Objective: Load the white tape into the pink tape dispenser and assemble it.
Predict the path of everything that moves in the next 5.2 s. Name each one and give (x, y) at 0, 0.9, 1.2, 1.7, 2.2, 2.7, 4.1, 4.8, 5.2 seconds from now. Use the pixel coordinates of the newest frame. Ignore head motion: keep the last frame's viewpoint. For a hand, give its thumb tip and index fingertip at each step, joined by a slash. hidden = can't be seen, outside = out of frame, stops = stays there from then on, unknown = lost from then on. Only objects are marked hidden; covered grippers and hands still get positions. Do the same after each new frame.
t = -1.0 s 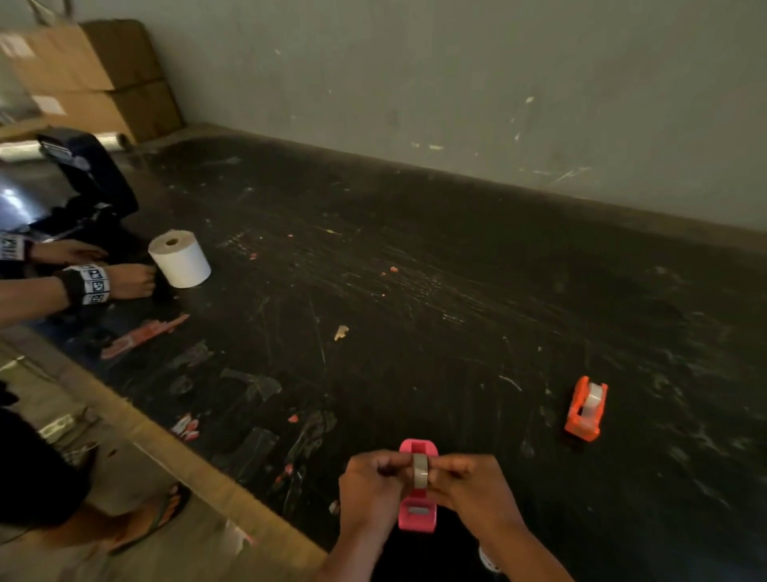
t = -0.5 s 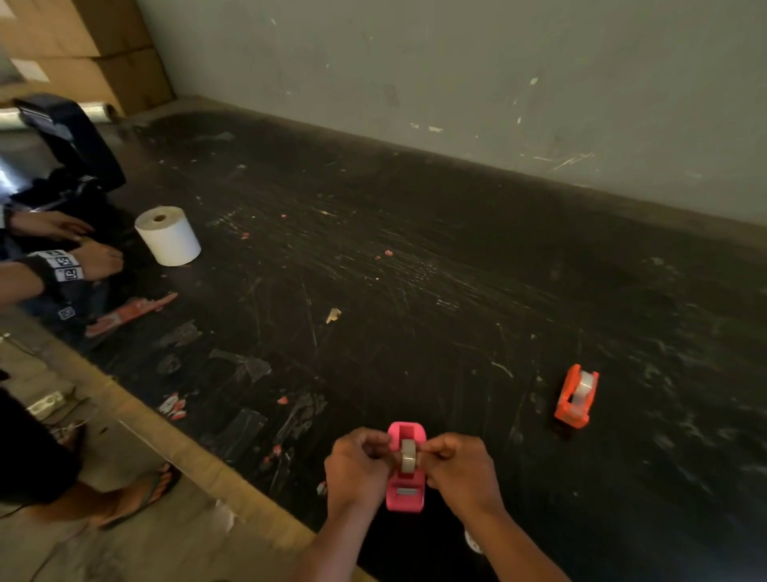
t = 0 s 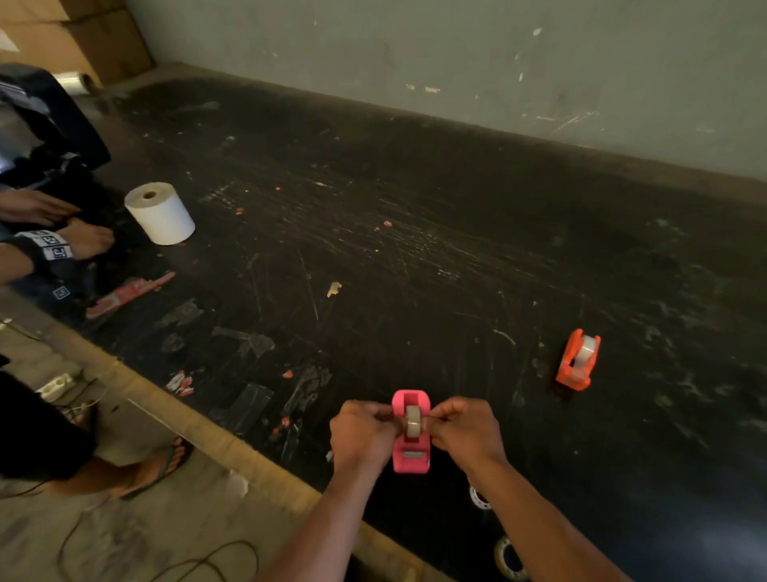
pink tape dispenser: (411, 434) (410, 430) (427, 408) (505, 344) (505, 331) stops
white tape roll: (412, 421) (413, 418) (432, 398) (511, 336) (510, 323) (511, 321) hidden (512, 317) (512, 317)
left hand: (397, 413)/(394, 402) (400, 422)/(401, 421) (421, 399)/(421, 392) (500, 342)/(494, 334) (497, 330)/(493, 314) (501, 328)/(503, 311) stops
right hand: (423, 424)/(423, 417) (428, 422)/(429, 420) (438, 405)/(443, 402) (517, 343)/(523, 340) (518, 331)/(521, 326) (520, 327)/(524, 325) (510, 338)/(501, 332) (510, 346)/(504, 339) (501, 351)/(498, 351)

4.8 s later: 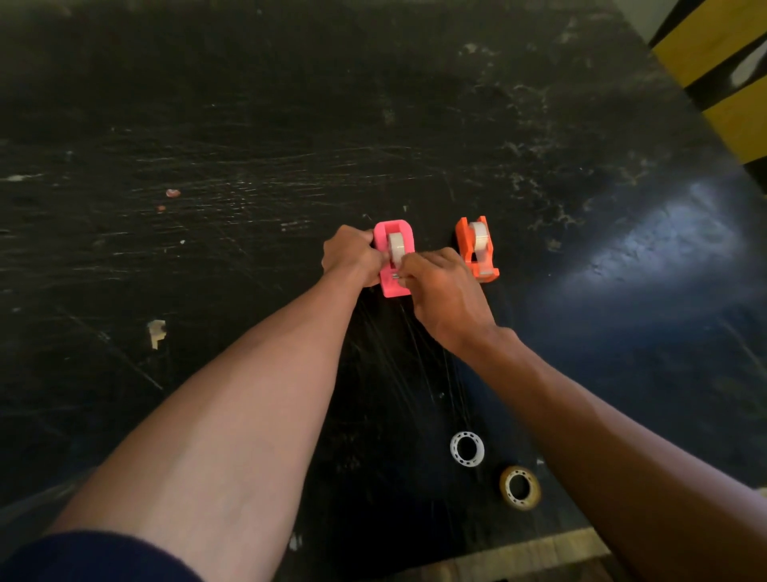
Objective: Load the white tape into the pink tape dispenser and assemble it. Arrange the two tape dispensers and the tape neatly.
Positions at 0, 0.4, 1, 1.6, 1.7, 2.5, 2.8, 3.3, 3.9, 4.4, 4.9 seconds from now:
yellowish-brown tape roll: (520, 487) (520, 487) (520, 487) (520, 487) (520, 487) (520, 487) (520, 487) (520, 487) (520, 487) (520, 487) (508, 474)
left hand: (384, 256)/(378, 235) (385, 257)/(379, 238) (385, 255)/(376, 233) (383, 259)/(375, 237) (382, 259)/(373, 236) (383, 256)/(381, 238) (383, 253)/(377, 234) (383, 253)/(379, 235) (386, 332)/(391, 309) (453, 484)/(457, 412) (464, 503)/(475, 421)
right hand: (414, 283)/(404, 278) (409, 296)/(405, 297) (405, 300)/(398, 294) (406, 307)/(402, 300) (408, 303)/(408, 300) (409, 291)/(416, 254) (413, 286)/(414, 263) (417, 292)/(428, 256) (460, 376)/(463, 344) (526, 509)/(521, 441) (519, 515)/(508, 444)

